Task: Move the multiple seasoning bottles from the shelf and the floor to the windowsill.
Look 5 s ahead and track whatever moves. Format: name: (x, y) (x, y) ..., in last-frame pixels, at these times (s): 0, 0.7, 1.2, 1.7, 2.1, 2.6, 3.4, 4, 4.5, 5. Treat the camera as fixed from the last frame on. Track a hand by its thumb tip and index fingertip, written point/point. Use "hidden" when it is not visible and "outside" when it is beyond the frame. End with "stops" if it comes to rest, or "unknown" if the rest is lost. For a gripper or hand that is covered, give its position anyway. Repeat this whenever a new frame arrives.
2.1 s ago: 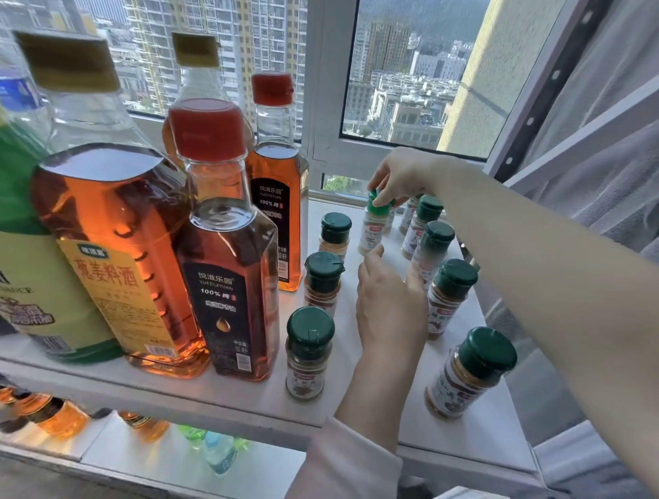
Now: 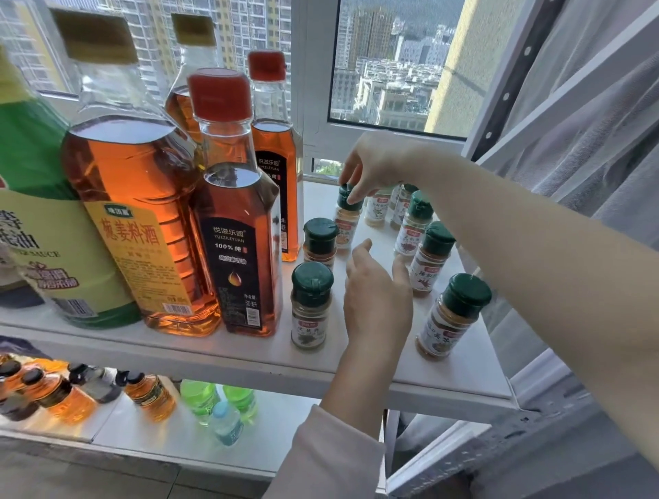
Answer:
spice jar with dark green cap: (319, 245) (319, 245) (319, 245) (347, 256) (383, 261) (394, 252) stops
spice jar with dark green cap: (310, 306) (310, 306) (310, 306) (310, 306) (310, 306) (310, 306) (384, 311) (387, 309) (386, 307) (391, 308)
left hand: (397, 251)/(367, 229) (400, 259)/(375, 243) (399, 270)/(368, 246) (405, 294)/(376, 263) (417, 304)/(388, 273) (419, 323)/(394, 281) (355, 328)/(350, 318) (394, 340)/(368, 295) (392, 342)/(378, 306) (373, 273)/(351, 253)

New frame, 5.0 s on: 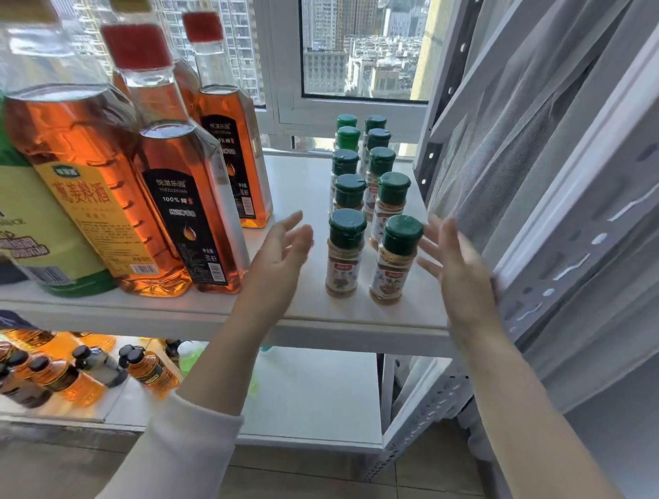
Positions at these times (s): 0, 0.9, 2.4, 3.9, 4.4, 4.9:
red-capped oil bottle with black label: (187, 183) (187, 183) (204, 190) (247, 193) (253, 197) (256, 199)
red-capped oil bottle with black label: (231, 137) (231, 137) (262, 143) (293, 143) (298, 144) (291, 111)
left hand: (318, 217)/(308, 208) (298, 195)/(316, 196) (185, 97)/(103, 32) (237, 159)/(216, 114) (230, 170)/(230, 127) (200, 156)/(193, 102)
right hand: (449, 215)/(425, 211) (460, 182)/(412, 191) (243, 107)/(246, 87) (268, 99)/(279, 89) (276, 98)/(280, 89) (268, 59)/(292, 72)

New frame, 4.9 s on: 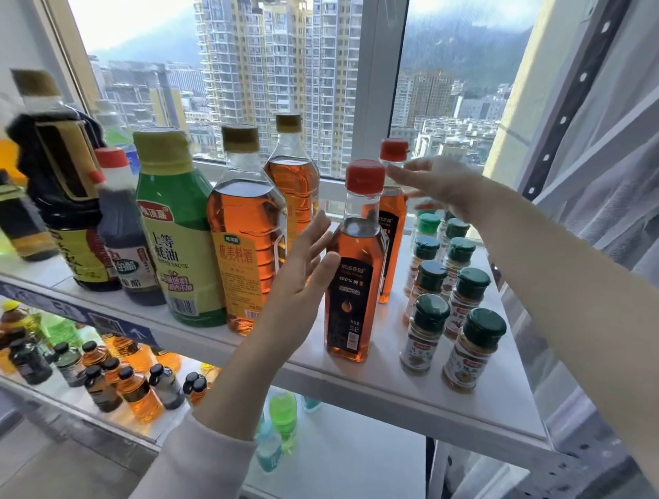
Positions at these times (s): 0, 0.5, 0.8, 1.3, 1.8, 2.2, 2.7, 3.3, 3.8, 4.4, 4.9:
cooking wine bottle with yellow label: (246, 237) (246, 237) (243, 239) (259, 236) (277, 239) (284, 242) (286, 246) (301, 252) stops
cooking wine bottle with yellow label: (293, 192) (293, 192) (291, 188) (304, 182) (321, 192) (323, 189) (322, 189) (272, 184) stops
green oyster sauce bottle: (177, 235) (177, 235) (177, 235) (177, 235) (177, 235) (177, 235) (177, 235) (177, 235) (177, 235) (209, 237) (220, 234)
left hand: (344, 251)/(332, 205) (227, 112)/(222, 88) (246, 127)/(255, 128) (262, 133)/(270, 133) (278, 138)/(290, 137) (284, 139)/(295, 137) (283, 137)/(285, 122) (111, 86)/(109, 59) (92, 261)/(92, 227) (147, 285)/(160, 262) (162, 285)/(179, 264)
right hand: (381, 170)/(393, 174) (281, 82)/(297, 80) (272, 123)/(283, 115) (294, 138)/(294, 124) (312, 139)/(310, 125) (309, 140)/(305, 125) (303, 135)/(305, 119) (140, 15)/(179, 4) (182, 271)/(195, 250) (193, 299)/(213, 275) (212, 304)/(238, 280)

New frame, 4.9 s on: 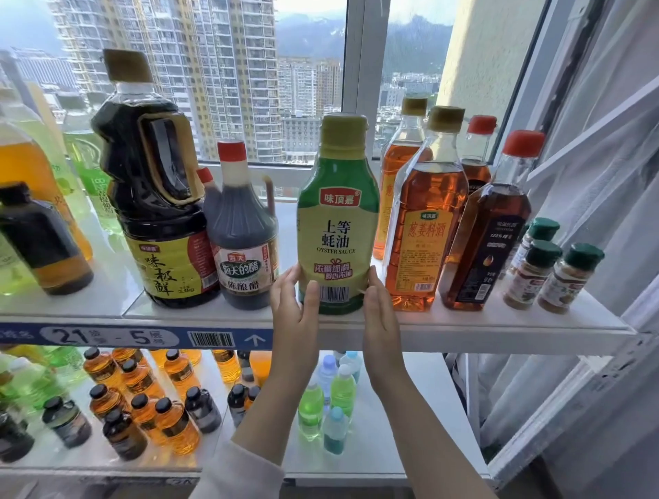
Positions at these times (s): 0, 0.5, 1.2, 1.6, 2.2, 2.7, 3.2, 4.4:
dark vinegar bottle with red cap: (242, 235) (242, 235) (242, 235) (242, 230) (248, 226) (257, 228) stops
large dark soy sauce jug: (157, 190) (157, 190) (157, 190) (157, 190) (157, 190) (157, 190) (157, 190) (165, 207)
left hand: (313, 277)/(304, 257) (318, 281)/(305, 258) (274, 290)/(271, 265) (224, 288)/(216, 263) (233, 288)/(229, 262) (239, 287)/(236, 261) (93, 265)/(109, 252) (122, 264)/(147, 249)
right hand: (367, 286)/(367, 261) (371, 289)/(370, 266) (356, 312)/(352, 282) (270, 290)/(275, 265) (264, 283)/(272, 264) (275, 298)/(277, 271) (191, 282)/(201, 261) (175, 281)/(214, 260)

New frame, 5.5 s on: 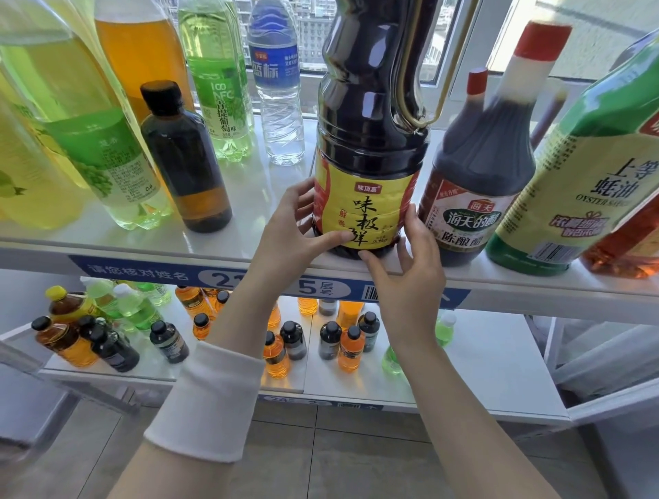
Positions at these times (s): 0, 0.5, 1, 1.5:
green oyster sauce bottle: (587, 170) (587, 170) (604, 149) (602, 155)
left hand: (352, 235)/(319, 181) (367, 226)/(320, 184) (581, 263)/(534, 224) (578, 263)/(535, 222)
right hand: (362, 249)/(408, 207) (434, 274)/(472, 235) (554, 271)/(604, 231) (565, 268)/(610, 226)

